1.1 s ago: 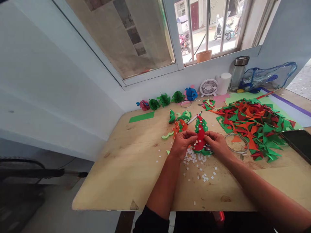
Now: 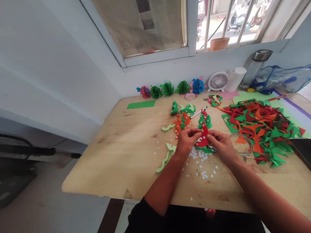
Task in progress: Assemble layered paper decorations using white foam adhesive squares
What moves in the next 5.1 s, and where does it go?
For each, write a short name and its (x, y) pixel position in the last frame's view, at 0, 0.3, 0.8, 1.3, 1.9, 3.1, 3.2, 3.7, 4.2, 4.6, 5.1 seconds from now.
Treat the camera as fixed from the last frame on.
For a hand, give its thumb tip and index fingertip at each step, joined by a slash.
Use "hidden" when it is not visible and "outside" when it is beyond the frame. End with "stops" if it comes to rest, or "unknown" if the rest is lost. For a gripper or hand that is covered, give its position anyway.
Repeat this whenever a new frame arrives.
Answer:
red wavy paper cutout: (204, 138) (203, 137) (203, 137) (207, 138) (208, 141) (205, 137) (205, 137) (206, 132) (208, 129) (206, 132) (202, 131)
left hand: (205, 133)/(203, 133) (203, 132)/(201, 133) (202, 133)/(202, 134) (204, 136)/(206, 133) (206, 137)/(208, 132) (204, 133)/(203, 137) (203, 132)/(202, 136) (202, 130)/(203, 135) (208, 137)/(205, 141) (202, 132)/(202, 132) (201, 134)/(201, 133)
right hand: (205, 135)/(202, 136) (205, 135)/(202, 136) (205, 135)/(203, 137) (209, 131)/(207, 134) (210, 130)/(209, 135) (205, 136)/(205, 137) (205, 135)/(204, 137) (207, 133)/(208, 136) (209, 132)/(209, 135) (207, 134)/(207, 136) (209, 134)/(209, 134)

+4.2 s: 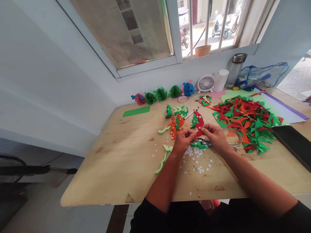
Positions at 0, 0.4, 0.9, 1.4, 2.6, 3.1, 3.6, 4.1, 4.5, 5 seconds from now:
red wavy paper cutout: (199, 126) (198, 128) (195, 128) (197, 130) (198, 132) (196, 131) (200, 138) (197, 140) stops
left hand: (200, 133)/(197, 137) (194, 129)/(194, 129) (194, 131)/(194, 131) (196, 133)/(196, 132) (197, 134)/(197, 134) (195, 132)/(195, 133) (199, 135)/(199, 135) (196, 132)/(196, 132) (196, 130)/(196, 131) (194, 130)/(195, 131)
right hand: (200, 128)/(201, 131) (198, 130)/(199, 132) (200, 130)/(201, 130) (198, 132)/(197, 134) (199, 134)/(195, 135) (201, 130)/(198, 133) (202, 128)/(202, 130) (198, 132)/(198, 134) stops

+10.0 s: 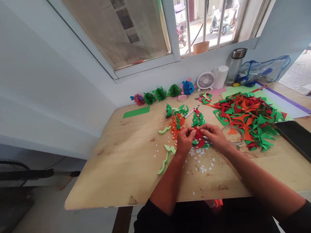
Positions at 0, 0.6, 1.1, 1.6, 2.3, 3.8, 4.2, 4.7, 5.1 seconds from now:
red wavy paper cutout: (199, 138) (201, 137) (197, 130) (196, 127) (198, 127) stops

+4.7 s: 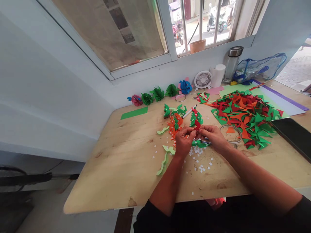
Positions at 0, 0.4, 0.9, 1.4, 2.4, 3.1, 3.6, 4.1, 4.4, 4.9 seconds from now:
red wavy paper cutout: (197, 127) (197, 128) (197, 127) (194, 128) (193, 128) (195, 126) (193, 128) (193, 128) (195, 124) (198, 121)
left hand: (196, 132)/(197, 132) (196, 132)/(197, 132) (196, 132)/(197, 131) (193, 129)/(194, 131) (192, 128)/(192, 129) (196, 130)/(196, 131) (192, 128)/(191, 129) (192, 128)/(191, 129) (192, 128)/(195, 129) (196, 130)/(196, 133)
right hand: (197, 132)/(198, 134) (198, 133)/(198, 135) (197, 132)/(198, 134) (198, 133)/(199, 134) (199, 131)/(200, 134) (196, 128)/(198, 133) (202, 125)/(205, 130) (197, 129)/(197, 133) stops

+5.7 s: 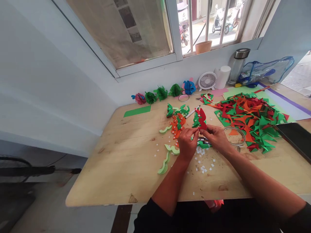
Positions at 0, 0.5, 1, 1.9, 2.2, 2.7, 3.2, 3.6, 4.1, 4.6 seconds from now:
right hand: (200, 131)/(200, 134) (199, 133)/(199, 136) (199, 132)/(199, 135) (199, 131)/(199, 133) (200, 131)/(200, 134) (201, 132)/(202, 136) (201, 131)/(200, 134) (200, 131)/(200, 135) (200, 131)/(199, 134) (205, 128)/(205, 125)

